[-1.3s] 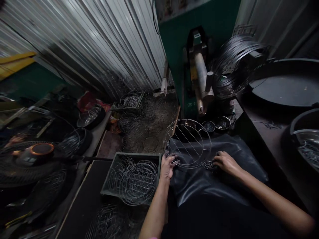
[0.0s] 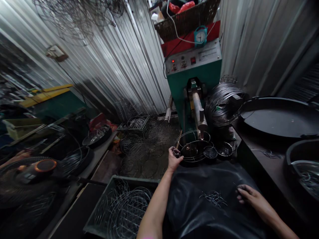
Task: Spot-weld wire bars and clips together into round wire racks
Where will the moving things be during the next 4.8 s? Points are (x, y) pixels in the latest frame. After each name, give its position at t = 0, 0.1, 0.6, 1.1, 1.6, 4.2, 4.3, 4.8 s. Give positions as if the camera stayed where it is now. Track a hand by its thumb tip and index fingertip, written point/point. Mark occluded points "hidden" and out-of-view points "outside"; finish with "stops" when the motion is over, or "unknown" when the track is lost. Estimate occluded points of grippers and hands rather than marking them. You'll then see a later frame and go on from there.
round wire rack: (193, 146) (195, 148) (193, 149) (194, 143) (193, 138) stops
left hand: (183, 157)/(176, 148) (183, 157)/(177, 149) (179, 157)/(173, 150) (181, 145)/(178, 149) (178, 140)/(174, 144) unknown
right hand: (236, 188)/(236, 189) (236, 188)/(236, 188) (235, 186)/(236, 185) (236, 170)/(235, 170) (209, 143)/(209, 144) (206, 145)/(205, 146) stops

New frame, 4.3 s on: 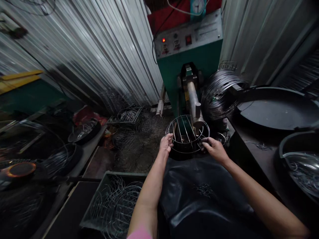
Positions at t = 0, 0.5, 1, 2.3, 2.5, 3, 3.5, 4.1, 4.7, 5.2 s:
right hand: (202, 142)/(201, 142) (202, 141)/(200, 141) (202, 139)/(200, 139) (200, 143)/(199, 144) (200, 145)/(199, 146) (200, 141)/(200, 142) (200, 139)/(199, 140) (204, 173)/(202, 172) (208, 190)/(206, 192) (215, 195)/(213, 199)

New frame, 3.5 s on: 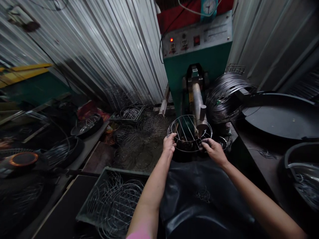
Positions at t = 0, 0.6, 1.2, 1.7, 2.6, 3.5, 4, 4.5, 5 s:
right hand: (202, 142)/(201, 143) (204, 177)/(202, 176) (207, 195)/(205, 197) (214, 201)/(211, 205) (210, 152)/(210, 151) (200, 144)/(200, 144) (201, 143)/(201, 144) (202, 148)/(203, 147) (201, 145)/(201, 145)

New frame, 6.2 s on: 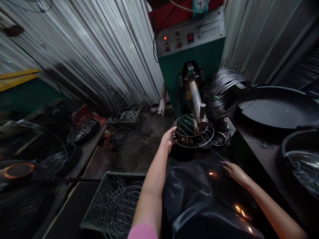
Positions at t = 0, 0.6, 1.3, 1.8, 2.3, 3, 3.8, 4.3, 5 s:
left hand: (177, 128)/(175, 132) (179, 133)/(173, 134) (182, 132)/(176, 133) (182, 133)/(176, 133) (182, 131)/(176, 134) (177, 125)/(175, 128) (177, 131)/(172, 136) (181, 131)/(178, 136) (181, 130)/(178, 134)
right hand: (220, 164)/(219, 163) (200, 143)/(200, 143) (203, 144)/(204, 144) (202, 142)/(203, 143) (201, 139)/(202, 140) (223, 165)/(218, 164) (225, 172)/(222, 174) (202, 144)/(200, 144) (203, 142)/(202, 142)

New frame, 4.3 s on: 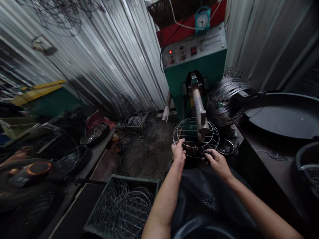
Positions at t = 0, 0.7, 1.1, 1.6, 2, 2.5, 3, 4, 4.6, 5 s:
left hand: (184, 137)/(180, 141) (184, 135)/(181, 140) (184, 135)/(181, 141) (180, 128)/(177, 132) (178, 138)/(174, 143) (178, 139)/(173, 143) (178, 139)/(173, 142) (179, 139)/(173, 140) (180, 137)/(175, 140) (179, 137)/(176, 141)
right hand: (204, 151)/(203, 151) (205, 148)/(204, 149) (204, 146)/(203, 147) (214, 194)/(211, 195) (210, 200)/(209, 207) (228, 191)/(223, 192) (209, 152)/(207, 150) (205, 149)/(203, 149) (204, 144)/(203, 145) (207, 146)/(205, 145)

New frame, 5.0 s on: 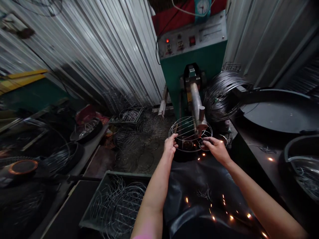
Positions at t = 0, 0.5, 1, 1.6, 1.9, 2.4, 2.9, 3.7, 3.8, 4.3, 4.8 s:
round wire rack: (190, 134) (189, 136) (187, 141) (187, 140) (186, 140) (186, 141) (187, 141) (186, 142) (186, 142) (184, 141) (188, 137)
left hand: (177, 133)/(173, 137) (174, 131)/(171, 134) (168, 133)/(168, 139) (171, 137)/(169, 140) (170, 138)/(169, 140) (171, 137)/(169, 141) (170, 137)/(169, 141) (171, 138)/(168, 142) (171, 139)/(168, 142) (170, 140)/(166, 142) (174, 138)/(168, 138)
right hand: (204, 141)/(203, 140) (206, 192)/(206, 196) (205, 192)/(203, 195) (204, 193)/(202, 189) (203, 193)/(205, 187) (200, 190)/(200, 190) (197, 196)/(196, 196) unknown

